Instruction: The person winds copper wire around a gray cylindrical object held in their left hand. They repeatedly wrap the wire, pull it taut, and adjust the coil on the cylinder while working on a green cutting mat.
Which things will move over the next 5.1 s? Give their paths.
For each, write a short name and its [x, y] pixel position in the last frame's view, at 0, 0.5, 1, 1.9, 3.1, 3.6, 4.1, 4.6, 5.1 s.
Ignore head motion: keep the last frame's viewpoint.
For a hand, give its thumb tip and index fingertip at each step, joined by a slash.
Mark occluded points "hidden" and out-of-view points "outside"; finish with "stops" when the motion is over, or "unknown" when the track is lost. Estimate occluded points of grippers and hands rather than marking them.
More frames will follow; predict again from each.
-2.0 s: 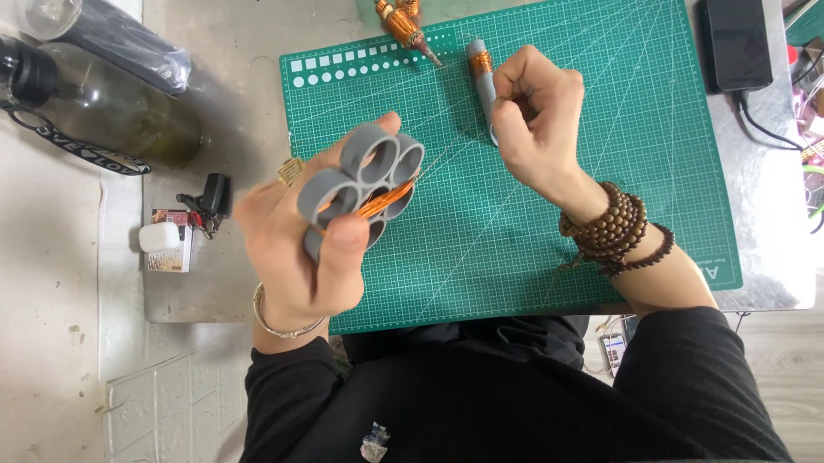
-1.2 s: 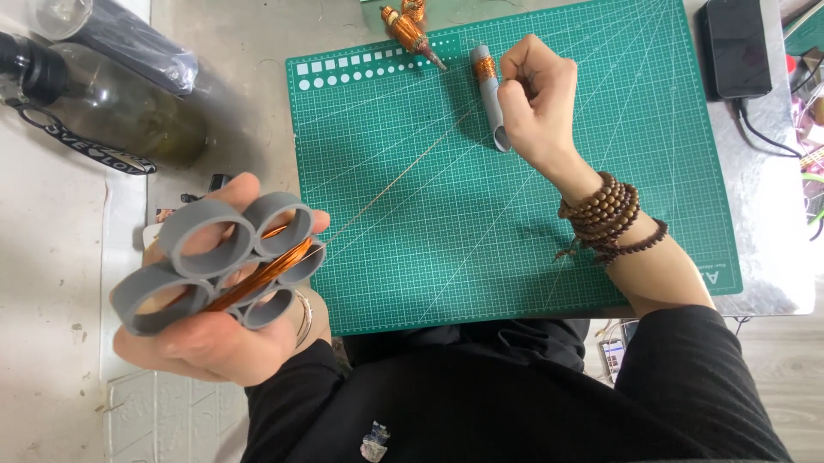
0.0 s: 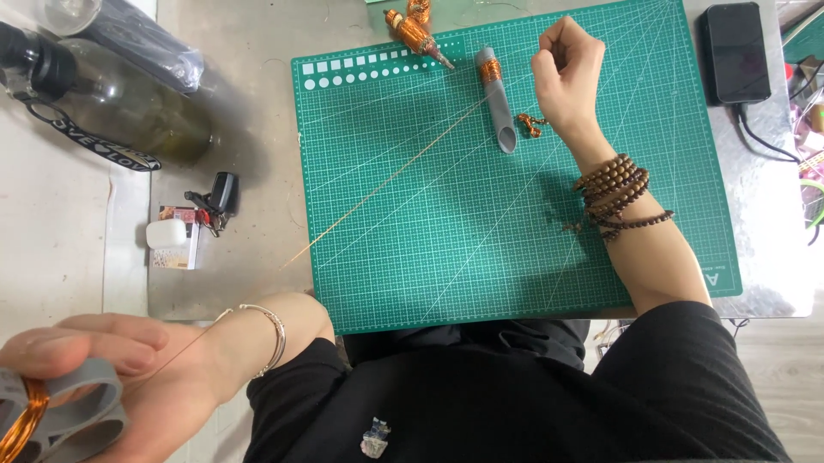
gray multi-ring plastic form wound with copper wire: [45, 414] [232, 179] [390, 112] [407, 138] [443, 118] [395, 91] [431, 170] [443, 122] [419, 95]
left hand: outside/[57, 371] [210, 206]/[235, 190] [400, 119]/[391, 139] [415, 159]/[429, 137] [453, 107]/[443, 104] [367, 87]/[393, 87] [455, 169]/[433, 162] [451, 130]/[442, 115] [397, 95]/[417, 80]
right hand: [544, 56]/[547, 65] [520, 78]/[498, 75] [438, 154]/[434, 89] [453, 148]/[448, 160] [489, 118]/[479, 126] [442, 163]/[433, 174] [467, 136]/[493, 163] [478, 146]/[471, 177] [443, 172]/[439, 197]

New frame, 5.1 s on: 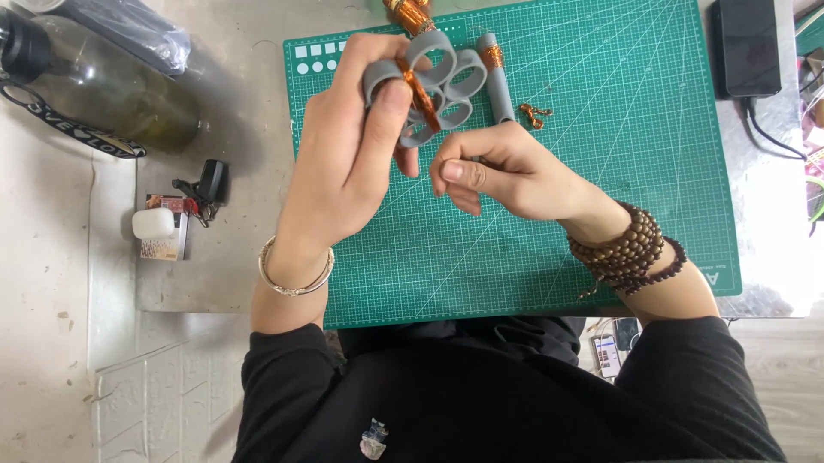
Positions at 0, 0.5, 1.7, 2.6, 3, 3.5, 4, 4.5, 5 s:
gray multi-ring plastic form wound with copper wire: [424, 89] [436, 196] [417, 71] [430, 77] [455, 87] [462, 103] [484, 145] [472, 154] [370, 180]
left hand: [401, 89]/[422, 72] [446, 198]/[441, 179] [389, 67]/[400, 40] [452, 102]/[435, 57] [474, 117]/[457, 71] [481, 134]/[459, 82] [494, 156]/[489, 119] [477, 165]/[470, 127] [412, 183]/[380, 151]
right hand: [446, 170]/[441, 196] [441, 149]/[465, 157] [448, 153]/[445, 183] [465, 144]/[458, 144] [476, 148]/[484, 157] [472, 165]/[486, 171] [475, 163]/[454, 166] [457, 158]/[448, 169] [466, 122]/[465, 127]

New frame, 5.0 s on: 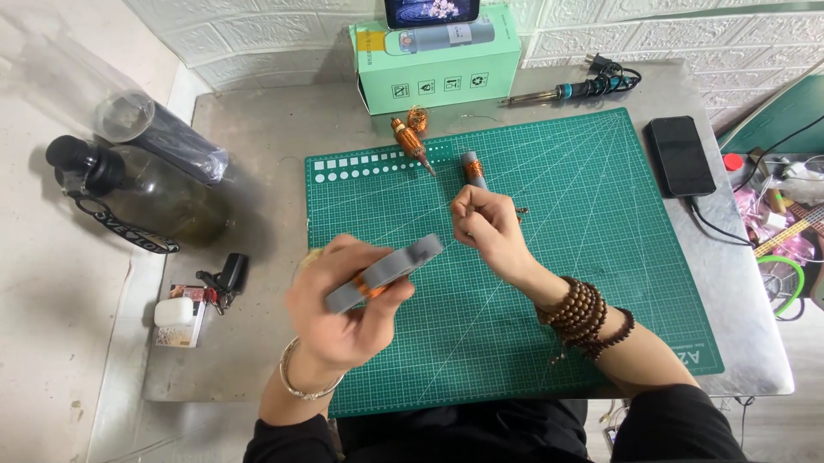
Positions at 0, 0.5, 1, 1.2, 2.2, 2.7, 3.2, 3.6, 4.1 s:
gray multi-ring plastic form wound with copper wire: [384, 274] [315, 310] [232, 350] [202, 358] [38, 413] [60, 405] [86, 396] [110, 387] [367, 255]
left hand: [416, 275]/[392, 252] [342, 322]/[321, 293] [244, 324]/[235, 355] [209, 340]/[192, 338] [34, 458]/[51, 417] unknown
right hand: [458, 221]/[457, 226] [472, 198]/[477, 207] [506, 174]/[507, 182] [521, 166]/[522, 172] [505, 181]/[506, 186] [520, 170]/[523, 175] [520, 169]/[521, 171] [513, 154]/[508, 163] [456, 268]/[422, 231]

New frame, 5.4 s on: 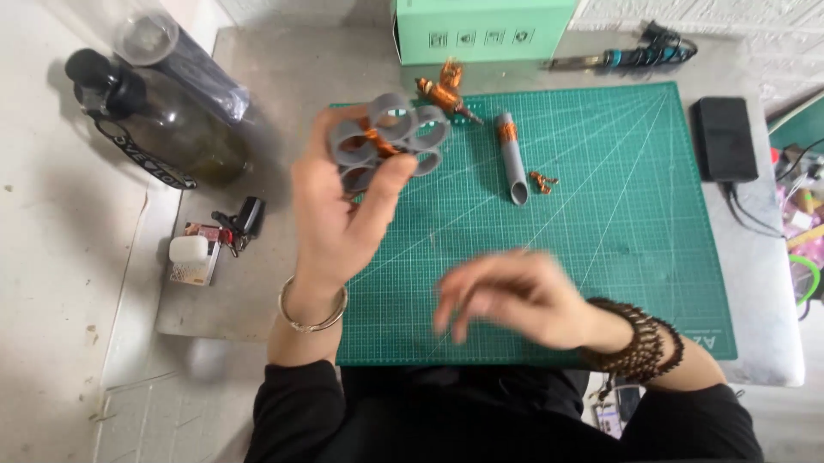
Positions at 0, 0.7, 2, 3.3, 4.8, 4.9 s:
gray multi-ring plastic form wound with copper wire: [386, 140] [480, 196] [476, 162] [468, 144] [464, 171] [465, 168]
left hand: [405, 164]/[394, 134] [477, 197]/[488, 176] [476, 168]/[461, 162] [464, 160]/[446, 152] [470, 178]/[453, 169] [473, 175]/[452, 166]
right hand: [472, 299]/[448, 303] [482, 223]/[494, 232] [513, 195]/[517, 221] [486, 230]/[471, 247] [503, 192]/[490, 196] [502, 193]/[491, 197]

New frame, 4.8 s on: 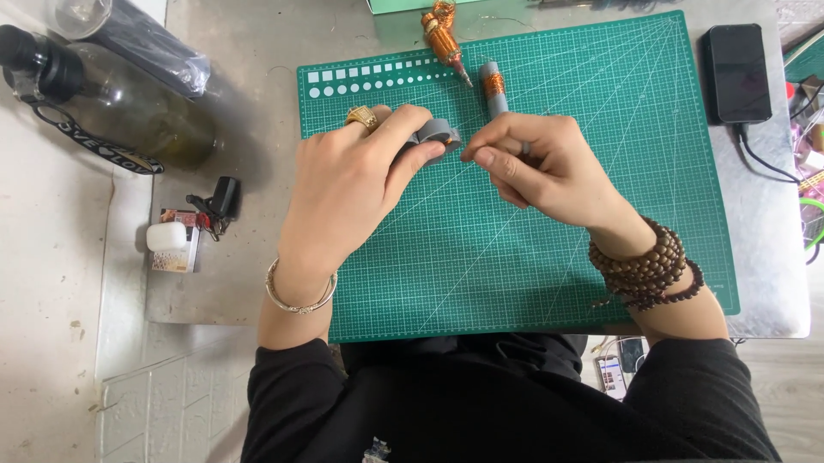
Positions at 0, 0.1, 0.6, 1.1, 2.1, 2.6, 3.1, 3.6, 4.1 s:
gray multi-ring plastic form wound with copper wire: [435, 135] [436, 132] [437, 122] [457, 154] [442, 206] [430, 210] [415, 207] [393, 244] [382, 246]
motor armature with copper windings: [443, 42] [443, 42] [443, 42] [443, 42] [443, 42] [443, 42] [443, 42] [456, 40] [468, 37]
left hand: [441, 143]/[422, 133] [445, 140]/[421, 130] [441, 119]/[425, 114] [463, 153]/[443, 144] [459, 223]/[422, 212] [449, 233]/[401, 222] [438, 226]/[381, 225] [416, 262]/[388, 243] [409, 267]/[375, 242]
right hand: [480, 156]/[467, 161] [478, 158]/[468, 163] [487, 143]/[477, 132] [486, 148]/[488, 145] [459, 201]/[479, 193] [482, 173]/[480, 172] [526, 128]/[532, 127] [581, 147]/[584, 149] [614, 201]/[637, 167]

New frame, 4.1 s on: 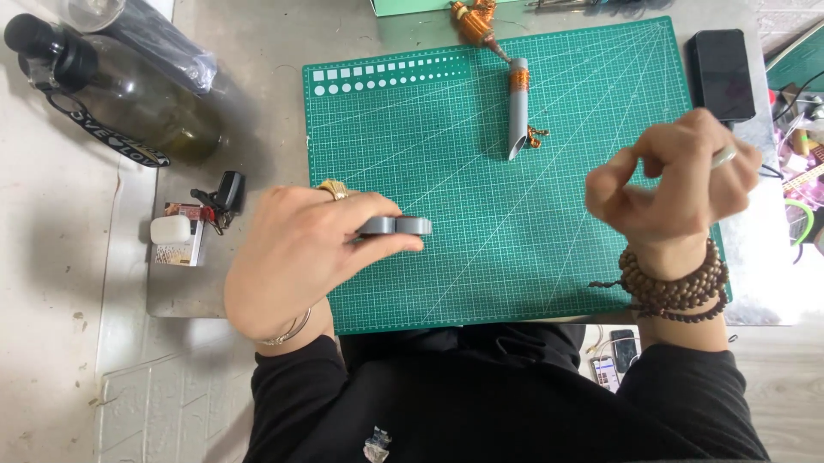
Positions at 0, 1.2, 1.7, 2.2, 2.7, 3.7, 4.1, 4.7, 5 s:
gray multi-ring plastic form wound with copper wire: [393, 226] [374, 136] [350, 101] [314, 50] [370, 67] [418, 65] [447, 174] [422, 84] [438, 160]
motor armature with copper windings: [475, 27] [516, 22] stops
left hand: [419, 246]/[386, 223] [406, 148]/[344, 167] [377, 101]/[335, 121] [337, 48]/[303, 80] [397, 67]/[372, 43] [400, 75]/[379, 68] [456, 163]/[444, 160] [406, 86]/[391, 81] [447, 140]/[437, 144]
right hand: [615, 178]/[634, 150] [787, 54]/[783, 71] [734, 40]/[738, 49] [654, 61]/[656, 59] [551, 67]/outside [444, 127]/[428, 152] [462, 125]/[471, 147] [439, 151]/[440, 172] [462, 117]/[485, 137]

